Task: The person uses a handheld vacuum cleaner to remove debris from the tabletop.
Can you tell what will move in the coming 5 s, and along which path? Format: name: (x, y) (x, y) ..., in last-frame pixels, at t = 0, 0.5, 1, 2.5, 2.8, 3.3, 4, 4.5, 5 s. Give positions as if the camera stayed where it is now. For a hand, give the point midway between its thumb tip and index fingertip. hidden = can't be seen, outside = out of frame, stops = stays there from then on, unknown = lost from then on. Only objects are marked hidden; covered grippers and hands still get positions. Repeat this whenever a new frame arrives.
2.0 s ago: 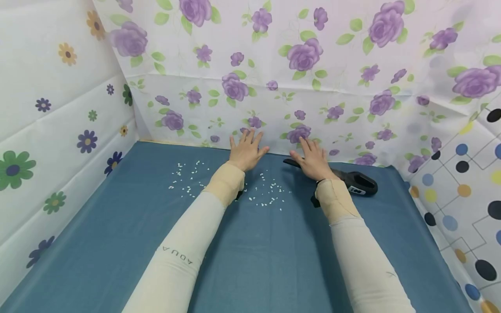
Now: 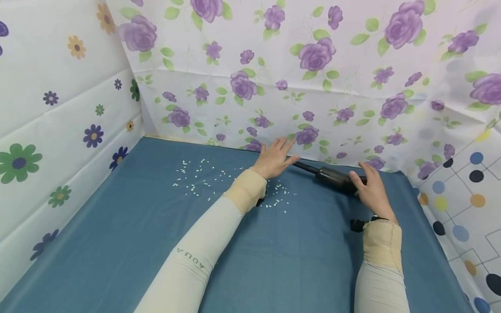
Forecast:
right hand: (350, 166) (358, 168) (363, 174) (355, 182) (354, 184) (353, 188) (358, 192) stops

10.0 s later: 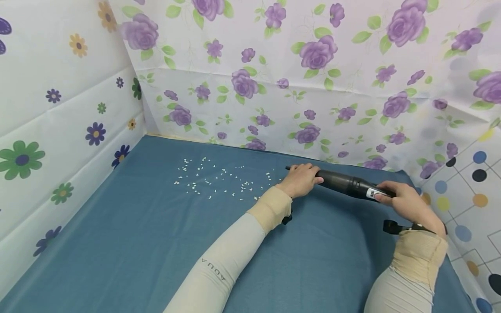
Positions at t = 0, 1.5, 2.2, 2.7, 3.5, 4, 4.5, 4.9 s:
black handheld vacuum cleaner: (348, 185) (352, 183) (353, 186) (355, 188) (358, 193) (355, 194) (354, 197) (351, 197)
left hand: (317, 175) (320, 173) (321, 177) (320, 180) (323, 185) (322, 188) (320, 191) (319, 191)
right hand: (367, 192) (372, 189) (374, 191) (374, 193) (379, 198) (377, 198) (375, 199) (373, 199)

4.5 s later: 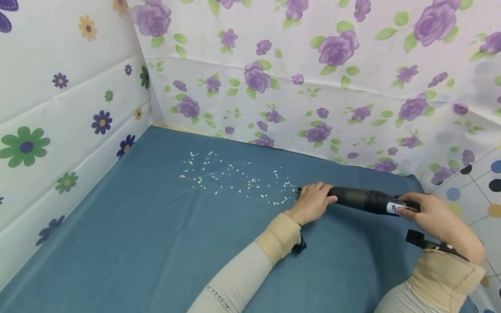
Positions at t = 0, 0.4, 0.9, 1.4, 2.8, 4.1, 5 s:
black handheld vacuum cleaner: (366, 200) (363, 200) (361, 200) (360, 200) (368, 203) (361, 200) (355, 198)
right hand: (388, 204) (386, 204) (383, 203) (382, 203) (392, 207) (382, 204) (375, 202)

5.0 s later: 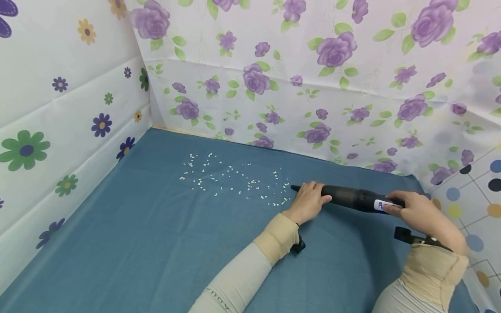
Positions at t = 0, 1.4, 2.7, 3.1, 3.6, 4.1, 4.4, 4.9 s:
black handheld vacuum cleaner: (355, 198) (353, 196) (351, 196) (348, 193) (346, 190) (344, 189) (341, 188) (337, 185)
left hand: (323, 190) (321, 187) (319, 188) (318, 184) (316, 182) unknown
right hand: (375, 202) (372, 199) (370, 199) (367, 198) (364, 195) (361, 195) (359, 194) (353, 193)

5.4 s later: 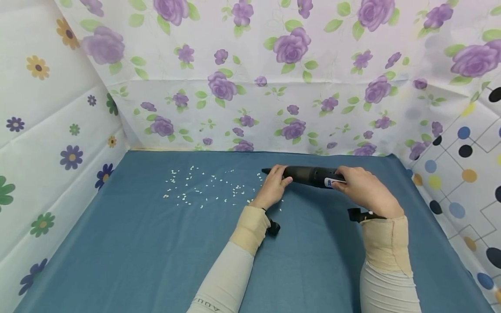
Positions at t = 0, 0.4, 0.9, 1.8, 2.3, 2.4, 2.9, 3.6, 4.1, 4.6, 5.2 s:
black handheld vacuum cleaner: (312, 176) (313, 176) (313, 177) (316, 180) (315, 180) (316, 180) (318, 182) (320, 184) (321, 186) (321, 187) (329, 188)
left hand: (287, 171) (287, 171) (286, 172) (288, 175) (287, 176) (288, 176) (290, 178) (291, 180) (293, 183) (292, 184) (299, 187)
right hand: (327, 183) (327, 182) (328, 181) (333, 183) (332, 183) (332, 183) (335, 184) (337, 185) (339, 186) (339, 186) (348, 187)

